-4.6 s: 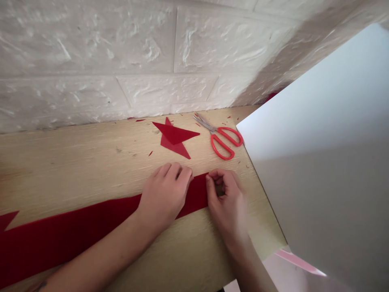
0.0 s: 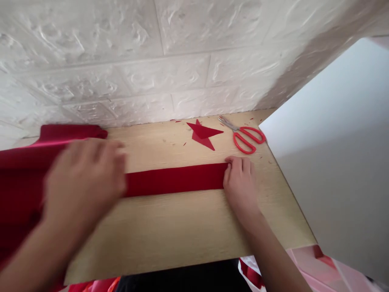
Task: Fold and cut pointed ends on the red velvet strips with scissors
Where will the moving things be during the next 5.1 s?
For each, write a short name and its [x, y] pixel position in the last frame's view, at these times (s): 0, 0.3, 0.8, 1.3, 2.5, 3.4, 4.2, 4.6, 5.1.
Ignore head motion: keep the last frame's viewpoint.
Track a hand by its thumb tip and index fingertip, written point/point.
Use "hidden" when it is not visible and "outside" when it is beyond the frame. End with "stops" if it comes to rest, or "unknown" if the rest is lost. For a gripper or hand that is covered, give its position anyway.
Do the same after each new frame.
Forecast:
red velvet strip: [155, 181] [152, 181] [159, 181] [159, 181] [165, 177] [171, 175] [172, 173] [168, 175] [161, 178]
right hand: [232, 167]/[225, 162] [231, 166]/[225, 162] [231, 166]/[225, 163] [231, 166]/[224, 163] [238, 173]/[236, 168] [235, 164]/[239, 165] [234, 163]/[234, 160] [233, 161]/[236, 157] [236, 162]/[237, 162]

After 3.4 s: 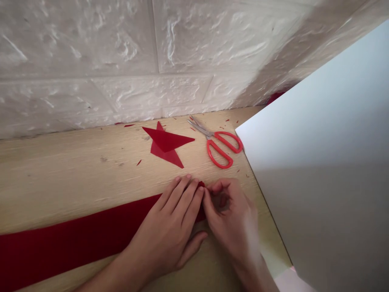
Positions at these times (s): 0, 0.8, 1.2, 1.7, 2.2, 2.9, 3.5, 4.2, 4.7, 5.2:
red velvet strip: [100, 234] [100, 232] [94, 236] [76, 247] outside hidden hidden hidden hidden hidden
left hand: [207, 231]/[203, 190] [206, 228]/[202, 189] [206, 227]/[200, 189] [178, 195]/[179, 195] [174, 191]/[176, 185] [132, 184]/[164, 178] [148, 184]/[173, 180] [152, 180]/[167, 190] [158, 184]/[167, 192] [154, 187]/[156, 197]
right hand: [207, 188]/[211, 189] [206, 187]/[205, 184] [204, 182]/[208, 176] [208, 186]/[210, 183] [206, 199]/[209, 176] [169, 182]/[164, 177] [171, 184]/[168, 178] [174, 184]/[167, 187] [176, 187]/[165, 195] [168, 188]/[161, 194]

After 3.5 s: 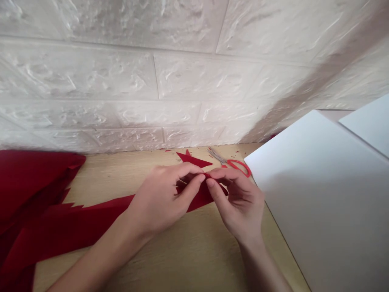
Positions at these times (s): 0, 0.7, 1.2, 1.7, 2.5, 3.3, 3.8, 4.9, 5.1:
red velvet strip: [105, 218] [105, 218] [105, 218] [105, 216] [102, 219] [97, 219] [96, 218] [98, 217] [102, 217]
left hand: [202, 177]/[210, 179] [203, 176]/[207, 184] [205, 178]/[206, 186] [201, 181]/[200, 188] [200, 189]/[202, 183] [195, 191]/[201, 181] [199, 187]/[201, 184] [192, 178]/[202, 178] [192, 178]/[202, 176]
right hand: [210, 180]/[209, 177] [208, 183]/[207, 182] [208, 186]/[207, 185] [204, 186]/[203, 187] [204, 182]/[204, 185] stops

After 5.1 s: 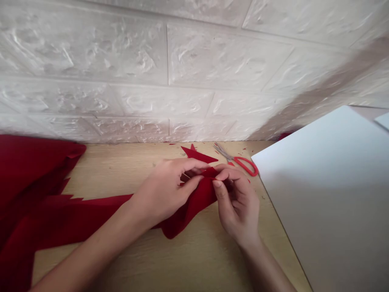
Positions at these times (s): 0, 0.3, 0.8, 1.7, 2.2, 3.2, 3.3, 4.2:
red velvet strip: [103, 213] [107, 212] [107, 213] [108, 213] [108, 212] [111, 212] [112, 212] [105, 212]
left hand: [202, 175]/[212, 173] [203, 175]/[212, 174] [201, 177]/[210, 178] [206, 177]/[213, 177] [207, 175]/[211, 179] [207, 176]/[213, 178] [209, 178]/[213, 181] [196, 166]/[196, 168]

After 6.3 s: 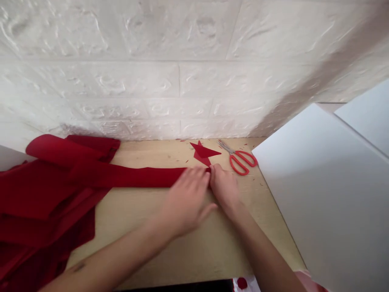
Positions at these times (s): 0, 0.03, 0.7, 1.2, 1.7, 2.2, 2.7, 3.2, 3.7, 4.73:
red velvet strip: [131, 177] [130, 177] [148, 175] [145, 175] [145, 175] [146, 175] [146, 174] [147, 175] [136, 173] [143, 173]
dark red triangular velvet scrap: [205, 152] [205, 152] [205, 152] [205, 152] [205, 152] [205, 152] [205, 152] [202, 150] [167, 147] [166, 148]
lighter red triangular fabric scrap: [202, 159] [202, 159] [202, 159] [202, 159] [202, 159] [202, 159] [202, 159] [196, 154] [183, 152] [183, 152]
left hand: [206, 198]/[199, 172] [221, 207]/[211, 174] [134, 170]/[121, 160] [133, 170]/[117, 159] [133, 170]/[117, 159] [134, 170]/[116, 159] [140, 172]/[116, 152] [226, 177]/[214, 157] [169, 165]/[157, 150] [111, 158]/[114, 149]
right hand: [213, 168]/[211, 173] [212, 169]/[210, 173] [217, 167]/[216, 173] [217, 171]/[211, 172] [217, 167]/[217, 170] [218, 166]/[218, 168] [219, 167]/[217, 169] [219, 168]/[214, 165] [220, 167]/[219, 169] [217, 165]/[221, 168]

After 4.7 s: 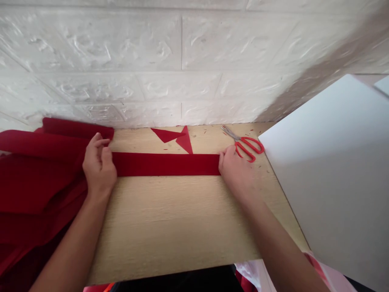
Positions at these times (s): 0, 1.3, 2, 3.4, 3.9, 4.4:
red velvet strip: [143, 164] [151, 161] [151, 161] [148, 163] [151, 159] [153, 160]
left hand: [104, 148]/[107, 138] [208, 151]/[209, 154] [210, 154]/[212, 152] [213, 160]/[208, 155] [214, 151]/[218, 144] [220, 152]/[220, 154]
right hand: [223, 153]/[226, 156] [224, 152]/[226, 146] [224, 161]/[223, 163] [237, 144]/[233, 147] [223, 152]/[224, 146] [227, 150]/[225, 147]

